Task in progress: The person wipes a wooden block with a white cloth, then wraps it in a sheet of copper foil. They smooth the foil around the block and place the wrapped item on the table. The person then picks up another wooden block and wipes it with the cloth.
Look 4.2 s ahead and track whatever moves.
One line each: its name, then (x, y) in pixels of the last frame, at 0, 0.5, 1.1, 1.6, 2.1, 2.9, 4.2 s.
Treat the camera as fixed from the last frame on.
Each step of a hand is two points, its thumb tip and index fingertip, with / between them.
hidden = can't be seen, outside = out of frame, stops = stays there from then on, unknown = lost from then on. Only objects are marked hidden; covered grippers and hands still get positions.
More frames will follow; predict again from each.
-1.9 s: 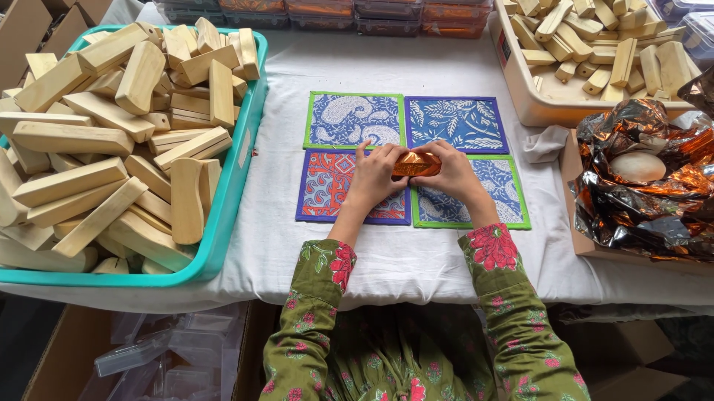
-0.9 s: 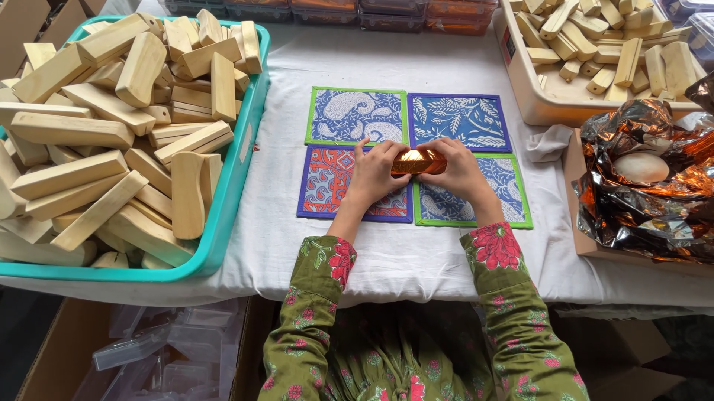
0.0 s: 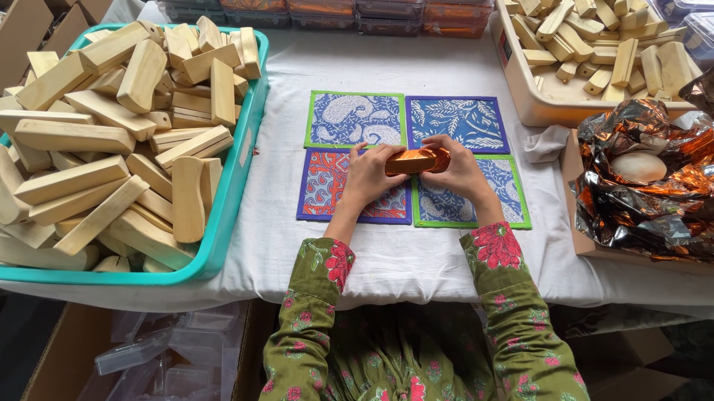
copper foil roll: (415, 162) (416, 159) (412, 156) (395, 124) (342, 99) (331, 96) (331, 89)
left hand: (407, 177)/(405, 149) (407, 174)/(405, 141) (405, 169)/(387, 136) (379, 136)/(351, 112) (328, 99)/(293, 100) (316, 93)/(304, 105) (420, 159)/(411, 134)
right hand: (423, 176)/(423, 143) (425, 174)/(430, 139) (420, 173)/(425, 131) (413, 132)/(421, 100) (358, 90)/(365, 75) (344, 79)/(354, 75) (507, 137)/(539, 128)

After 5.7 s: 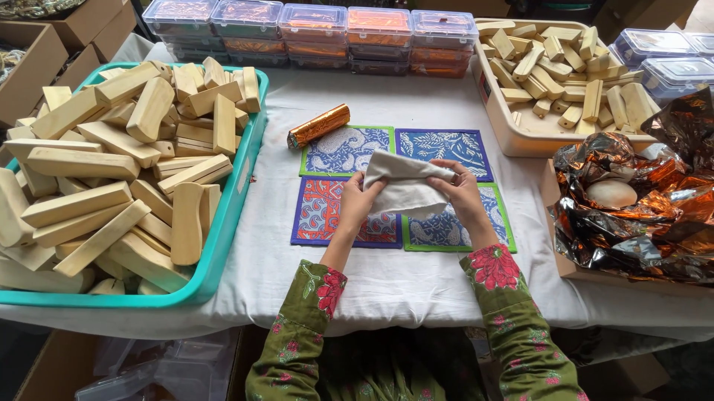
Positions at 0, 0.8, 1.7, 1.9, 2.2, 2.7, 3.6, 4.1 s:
white cloth: (406, 184) (389, 192) (403, 189) (403, 189) (404, 188) (404, 190) (408, 195) (410, 198)
left hand: (385, 181)/(378, 178) (392, 206)/(385, 178) (418, 207)/(415, 180) (420, 208)/(416, 181) (421, 208)/(417, 180) (421, 210)/(417, 182) (426, 213)/(421, 187) (428, 213)/(423, 186)
right hand: (429, 179)/(431, 160) (396, 205)/(398, 178) (580, 111)/(595, 95) (570, 125)/(586, 105) (562, 117)/(578, 106) (570, 88)/(582, 83) (528, 121)/(538, 110) (527, 109)/(536, 90)

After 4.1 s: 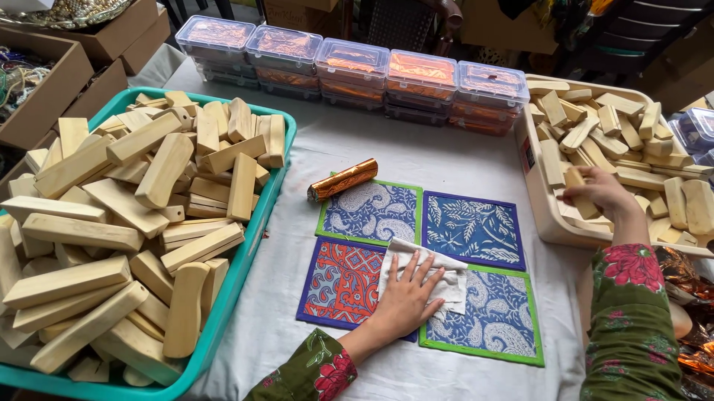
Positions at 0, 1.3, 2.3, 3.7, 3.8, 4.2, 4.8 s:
white cloth: (425, 278) (428, 277) (426, 290) (418, 263) (417, 261) (436, 247) (422, 251)
wooden block: (580, 192) (469, 180) hidden hidden hidden hidden (405, 259)
wooden block: hidden (483, 189) hidden hidden hidden (397, 281) (397, 281)
left hand: (443, 301)/(441, 268) (415, 255)/(406, 229) (431, 264)/(428, 255) (397, 240)/(395, 226) (397, 240)/(395, 226) (405, 242)/(399, 228) (419, 264)/(404, 223)
right hand: (566, 188)/(578, 167) (474, 194)/(485, 176) (451, 245)/(423, 229) (420, 255)/(419, 236) (422, 259)/(417, 239) (440, 240)/(441, 215) (431, 237)/(415, 228)

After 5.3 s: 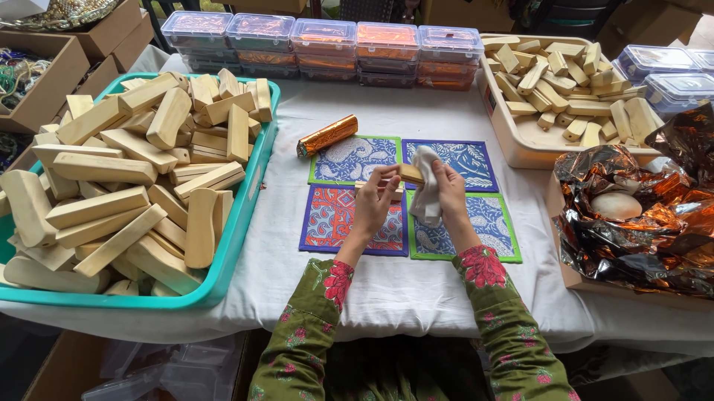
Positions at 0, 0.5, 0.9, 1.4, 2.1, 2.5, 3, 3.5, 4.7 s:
white cloth: (426, 184) (422, 167) (413, 174) (418, 185) (432, 165) (405, 182) (421, 183) (418, 170) (433, 166)
wooden block: (412, 175) (430, 188) (416, 181) (414, 184) (431, 195) (408, 182) (404, 176) (424, 190) (434, 192)
left hand: (401, 181)/(394, 164) (431, 214)/(414, 169) (411, 200)/(393, 159) (412, 191)/(402, 160) (417, 200)/(417, 196) (419, 201)/(390, 166) (403, 185)/(386, 160) (425, 211)/(414, 170) (434, 225)/(429, 197)
right hand: (434, 164)/(422, 168) (444, 167)/(427, 164) (426, 169)/(411, 163) (425, 170)/(416, 174) (446, 162)/(435, 158) (421, 173)/(404, 171) (426, 170)/(417, 171) (435, 168)/(421, 165) (455, 166)/(433, 160)

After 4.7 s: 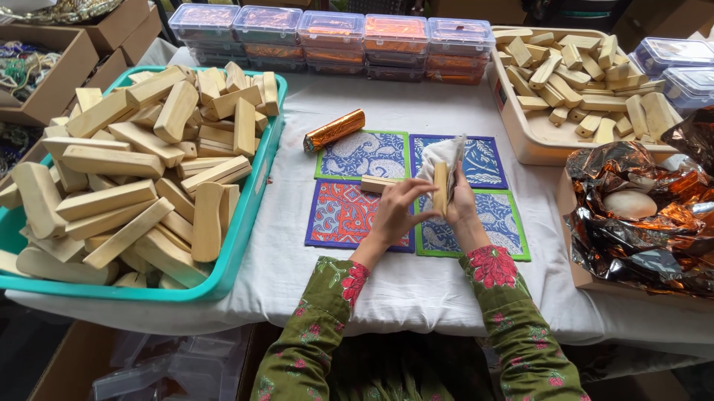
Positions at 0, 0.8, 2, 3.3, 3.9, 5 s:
white cloth: (441, 162) (407, 192) (423, 173) (419, 172) (440, 175) (449, 175)
wooden block: (441, 188) (382, 167) (410, 187) (407, 153) (414, 195) (409, 195)
wooden block: (382, 185) (382, 185) (382, 185) (382, 185) hidden (415, 174)
left hand: (440, 222)/(436, 192) (393, 180)/(392, 164) (424, 200)/(407, 164) (413, 198)/(388, 156) (408, 190)/(397, 178) (390, 170)/(377, 164)
right hand: (463, 162)/(441, 156) (414, 174)/(402, 177) (434, 167)/(422, 160) (423, 173)/(418, 163) (451, 164)/(440, 163) (455, 167)/(430, 157)

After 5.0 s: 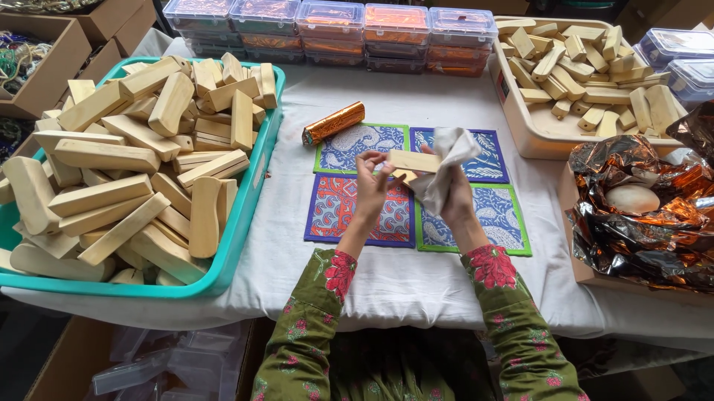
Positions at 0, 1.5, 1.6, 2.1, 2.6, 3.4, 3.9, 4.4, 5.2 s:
white cloth: (448, 165) (442, 166) (433, 168) (422, 162) (437, 168) (454, 165) (457, 163) (412, 167) (439, 166)
wooden block: (414, 163) (432, 177) (425, 174) (418, 172) (410, 170) (438, 173) (438, 175) (403, 147) (418, 169)
left hand: (389, 160)/(376, 153) (430, 197)/(416, 153) (427, 191)/(403, 145) (424, 184)/(396, 140) (416, 176)/(398, 159) (424, 186)/(420, 169) (432, 200)/(431, 198) (419, 195)/(381, 147) (416, 178)/(406, 164)
right hand: (454, 157)/(430, 146) (448, 155)/(433, 150) (439, 158)/(423, 153) (428, 163)/(419, 171) (461, 153)/(433, 149) (472, 153)/(458, 151) (463, 151)/(452, 146) (408, 176)/(413, 151) (455, 151)/(440, 155)

